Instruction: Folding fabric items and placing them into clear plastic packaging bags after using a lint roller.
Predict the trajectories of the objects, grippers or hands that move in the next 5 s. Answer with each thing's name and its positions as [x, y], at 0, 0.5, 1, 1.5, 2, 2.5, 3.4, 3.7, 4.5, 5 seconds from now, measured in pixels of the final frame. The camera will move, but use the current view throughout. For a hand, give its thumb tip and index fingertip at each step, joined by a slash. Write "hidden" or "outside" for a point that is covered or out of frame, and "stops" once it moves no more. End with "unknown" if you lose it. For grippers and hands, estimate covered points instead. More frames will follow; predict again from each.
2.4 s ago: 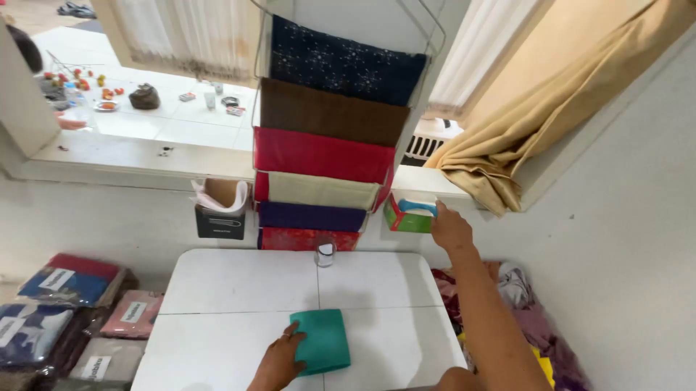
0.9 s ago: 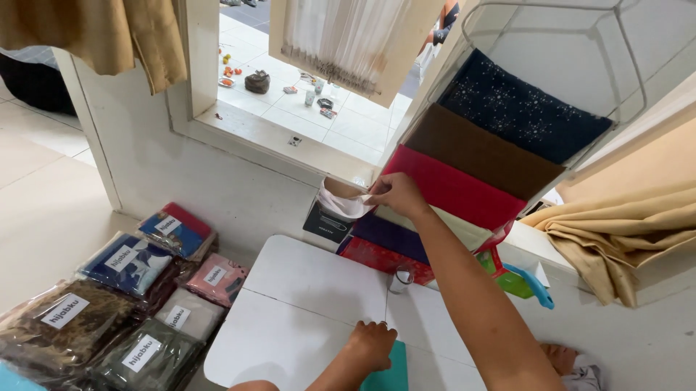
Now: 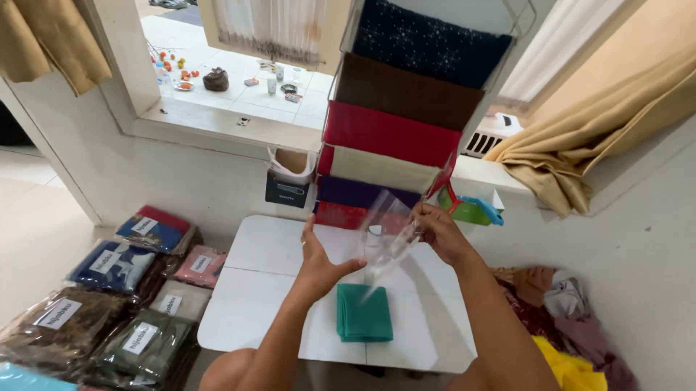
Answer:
folded teal cloth: [364, 313] [364, 313] [364, 313] [364, 313] [364, 313] [364, 313] [361, 319] [389, 307] [386, 262] [383, 265]
clear plastic bag: [386, 239] [440, 283] [440, 270] [386, 247] [372, 241] [347, 254] [311, 284] [322, 266] stops
left hand: [367, 264]/[310, 220] [394, 295]/[388, 272] [389, 254]/[382, 216] [354, 234]/[359, 230] [338, 260]/[340, 260] [310, 270]/[300, 228] [296, 325]/[291, 299] [311, 329]/[318, 306] [377, 257]/[377, 246] [374, 257]/[373, 251]
right hand: [412, 222]/[412, 222] [425, 245]/[420, 242] [404, 256]/[399, 246] [386, 257]/[392, 215] [373, 281]/[382, 217] [350, 274]/[348, 272] [368, 313]/[366, 285] [392, 308]/[386, 295] [457, 254]/[394, 238] [389, 260]/[387, 246]

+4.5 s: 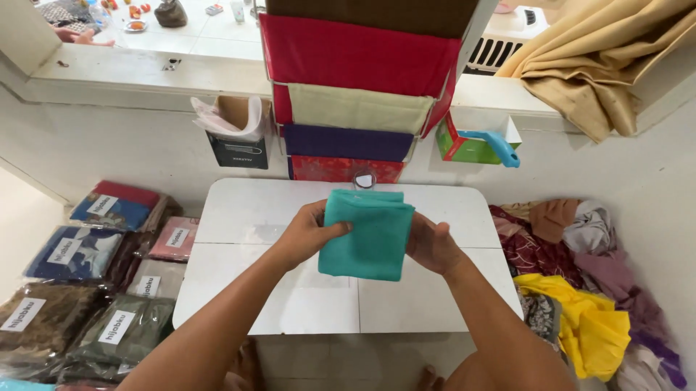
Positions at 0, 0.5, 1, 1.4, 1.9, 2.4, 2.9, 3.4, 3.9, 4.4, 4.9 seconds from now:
folded teal cloth: [367, 235] [364, 236] [360, 232] [365, 234] [353, 241] [353, 232] [346, 235] [357, 252] [402, 244] [390, 282] [394, 279]
clear plastic bag: [285, 241] [285, 241] [285, 241] [285, 241] [285, 241] [285, 241] [285, 241] [285, 241] [285, 241] [328, 281] [341, 297]
left hand: [356, 229]/[356, 214] [350, 232]/[352, 219] [350, 236]/[349, 211] [349, 235]/[350, 212] [335, 234]/[345, 216] [330, 253]/[349, 218] [340, 227]/[335, 204] [358, 241]/[360, 208] [337, 277]/[343, 257] [350, 285]/[350, 276] [353, 282]/[354, 281]
right hand: [455, 221]/[377, 201] [373, 230]/[372, 209] [380, 229]/[375, 210] [377, 236]/[375, 204] [394, 257]/[365, 236] [377, 254]/[367, 231] [379, 272]/[353, 246] [344, 272]/[340, 220] [413, 259]/[406, 217] [397, 293]/[388, 275] [394, 288]/[399, 275]

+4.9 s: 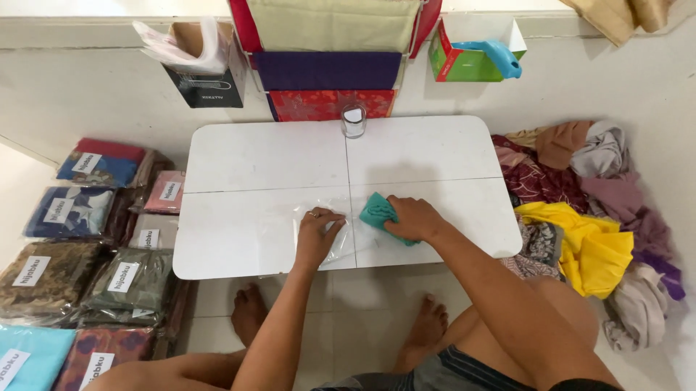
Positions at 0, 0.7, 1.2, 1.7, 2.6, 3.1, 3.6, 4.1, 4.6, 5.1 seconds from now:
folded teal cloth: [385, 215] [378, 221] [386, 216] [371, 209] [375, 194] [375, 183] [366, 207] [370, 205] [357, 188] [345, 199]
clear plastic bag: [318, 230] [316, 231] [318, 230] [315, 217] [321, 157] [322, 165] [324, 210] [336, 201] [327, 188] [326, 196]
left hand: [342, 221]/[344, 219] [352, 216]/[356, 211] [348, 203]/[351, 200] [348, 201]/[354, 195] [355, 186]/[350, 184] [368, 192]/[349, 192] [329, 203]/[367, 191] [330, 195]/[362, 188] [332, 182]/[353, 182] [301, 181]/[351, 173]
right hand: [385, 224]/[391, 211] [385, 230]/[377, 215] [379, 213]/[388, 212] [373, 222]/[370, 184] [373, 207]/[387, 162] [378, 200]/[399, 148] [373, 232]/[364, 172] [396, 196]/[404, 161] [373, 252]/[374, 196] [357, 222]/[367, 205]

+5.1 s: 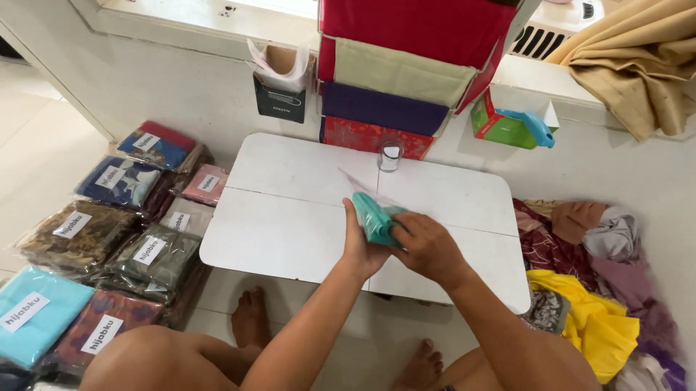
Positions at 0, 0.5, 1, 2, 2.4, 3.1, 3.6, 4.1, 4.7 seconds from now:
folded teal cloth: [376, 220] [375, 208] [388, 205] [443, 219] [454, 194] [404, 188] [392, 177] [388, 183] [389, 194]
clear plastic bag: [369, 210] [361, 192] [377, 186] [441, 227] [448, 203] [403, 188] [393, 175] [391, 173] [393, 180]
left hand: [343, 195]/[384, 200] [324, 194]/[375, 183] [351, 197]/[396, 197] [423, 234]/[404, 210] [441, 199]/[425, 171] [394, 182]/[387, 173] [391, 166]/[388, 156] stops
right hand: [383, 244]/[395, 230] [377, 245]/[375, 218] [386, 235]/[383, 218] [473, 230]/[457, 186] [454, 211]/[458, 174] [425, 181]/[424, 164] [420, 176]/[417, 160] [420, 177]/[418, 166] [422, 177]/[422, 169]

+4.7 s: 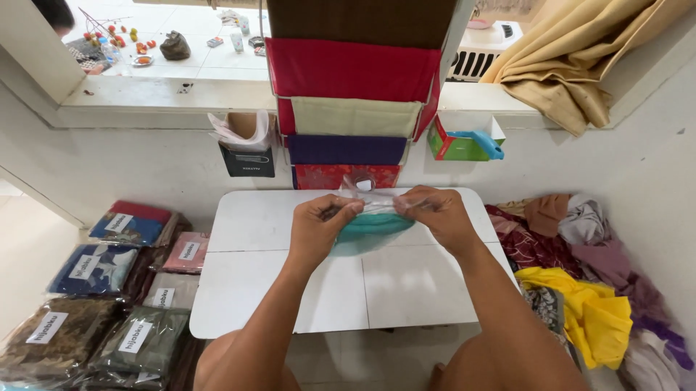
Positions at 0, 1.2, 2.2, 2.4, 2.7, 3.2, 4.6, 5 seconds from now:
folded teal cloth: [370, 231] [370, 204] [375, 212] [371, 220] [373, 225] [369, 238] [332, 278] [332, 278]
clear plastic bag: [371, 217] [370, 178] [374, 178] [370, 194] [374, 197] [375, 211] [354, 273] [354, 273]
left hand: [362, 206]/[359, 200] [363, 220]/[347, 185] [362, 218]/[359, 191] [369, 216]/[365, 200] [371, 211]/[371, 194] [362, 204]/[368, 205] [367, 300]/[371, 276] [370, 286]/[373, 272]
right hand: [397, 210]/[395, 202] [384, 234]/[380, 202] [403, 262]/[390, 204] [399, 209]/[390, 191] [396, 205]/[394, 197] [392, 222]/[389, 209] [369, 184]/[364, 180] [369, 187]/[368, 189]

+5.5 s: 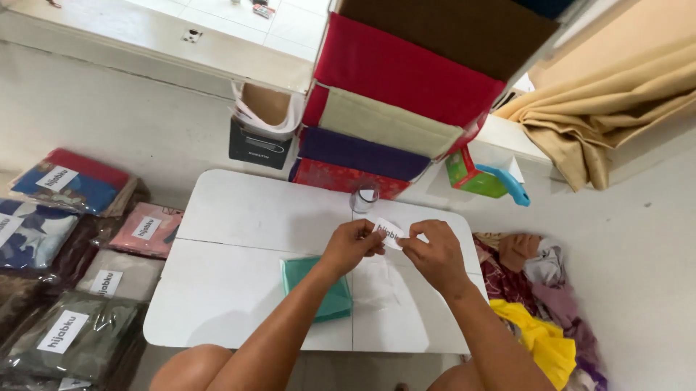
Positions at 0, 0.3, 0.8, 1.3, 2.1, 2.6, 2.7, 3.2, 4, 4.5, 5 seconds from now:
folded teal cloth: [318, 289] [318, 289] [318, 289] [318, 289] [316, 292] [327, 282] [330, 281] [341, 286] [342, 281] [338, 275] [330, 277]
clear plastic bag: [339, 287] [339, 287] [339, 287] [339, 284] [338, 284] [352, 273] [355, 271] [365, 273] [363, 272] [359, 269] [362, 266]
white hijabku label: [390, 234] [396, 255] [397, 273] [374, 270] [359, 275] [370, 271] [372, 270] [375, 271] [364, 273] [353, 275] [342, 280]
left hand: [383, 233]/[383, 237] [391, 260]/[387, 254] [325, 267]/[318, 245] [306, 266]/[308, 251] [332, 273]/[314, 262] [342, 263]/[338, 255] [345, 264]/[341, 254] [355, 269]/[353, 257] [359, 264]/[352, 251] [348, 279]/[349, 248] [331, 287]/[336, 260]
right hand: [400, 239]/[403, 242] [396, 265]/[396, 258] [397, 274]/[396, 267] [388, 252]/[376, 262] [363, 274]/[360, 270] [370, 276]/[368, 266] [374, 274]/[372, 263] [377, 277]/[376, 267] [364, 280]/[367, 272] [364, 287]/[363, 273] [420, 234]/[411, 230]

